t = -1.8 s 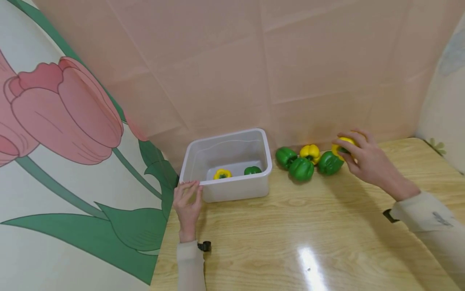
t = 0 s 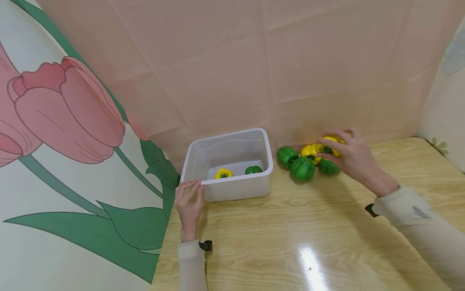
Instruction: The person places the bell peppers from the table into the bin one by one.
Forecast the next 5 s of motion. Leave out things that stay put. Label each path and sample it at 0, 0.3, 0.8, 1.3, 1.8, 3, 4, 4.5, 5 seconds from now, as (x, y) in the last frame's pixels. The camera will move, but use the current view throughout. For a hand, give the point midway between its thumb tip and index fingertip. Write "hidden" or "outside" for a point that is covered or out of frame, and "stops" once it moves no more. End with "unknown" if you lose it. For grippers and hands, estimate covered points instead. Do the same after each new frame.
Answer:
yellow bell pepper: (331, 146) (325, 146) (315, 146) (308, 145) (301, 143) (290, 142) (276, 145) (269, 145) (262, 144)
right hand: (326, 150) (322, 149) (311, 149) (305, 148) (298, 145) (287, 144) (274, 149) (269, 150) (263, 149)

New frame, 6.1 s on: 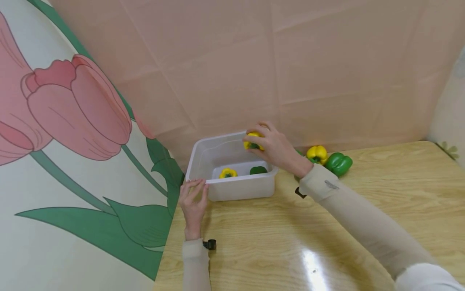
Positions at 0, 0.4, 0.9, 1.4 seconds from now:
yellow bell pepper: (254, 141) (250, 139) (243, 135) (238, 135)
right hand: (254, 147) (251, 145) (244, 141) (238, 139)

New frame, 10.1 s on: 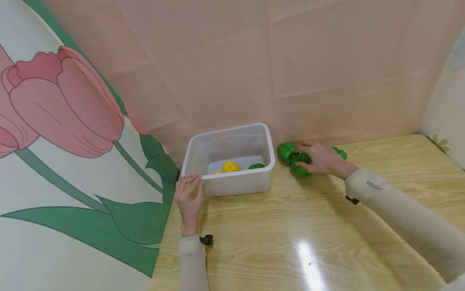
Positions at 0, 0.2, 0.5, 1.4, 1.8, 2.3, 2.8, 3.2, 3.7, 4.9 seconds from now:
green bell pepper: (301, 164) (301, 164) (301, 164) (301, 164) (298, 167) (297, 168) (297, 167) (298, 166) (299, 162) (304, 152)
right hand: (305, 159) (305, 159) (305, 160) (301, 166) (298, 168) (298, 170) (298, 169) (298, 169) (298, 166) (302, 154)

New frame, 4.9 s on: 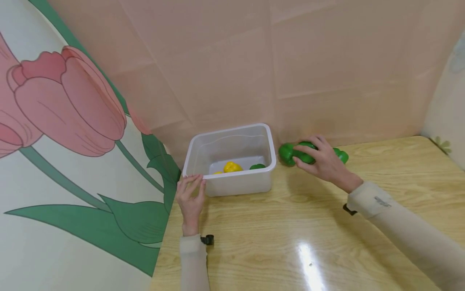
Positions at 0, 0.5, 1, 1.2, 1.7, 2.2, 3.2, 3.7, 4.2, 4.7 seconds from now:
green bell pepper: (305, 153) (304, 149) (299, 145) (296, 144) (291, 142) (287, 139) (278, 138) (273, 137) (267, 136) (261, 133)
right hand: (303, 155) (301, 150) (297, 147) (294, 146) (290, 143) (285, 140) (275, 141) (270, 140) (265, 139) (260, 138)

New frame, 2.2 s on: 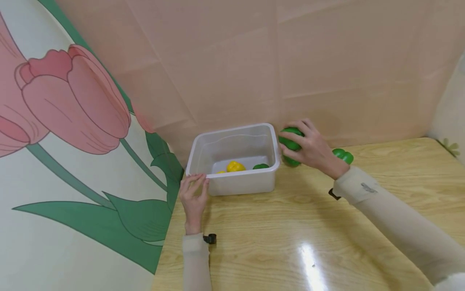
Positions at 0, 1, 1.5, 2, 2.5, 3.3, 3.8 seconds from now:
green bell pepper: (291, 139) (282, 138) (276, 137) (271, 136) (265, 133) (258, 128) (252, 120)
right hand: (289, 140) (279, 141) (274, 140) (269, 139) (264, 138) (256, 132) (251, 126)

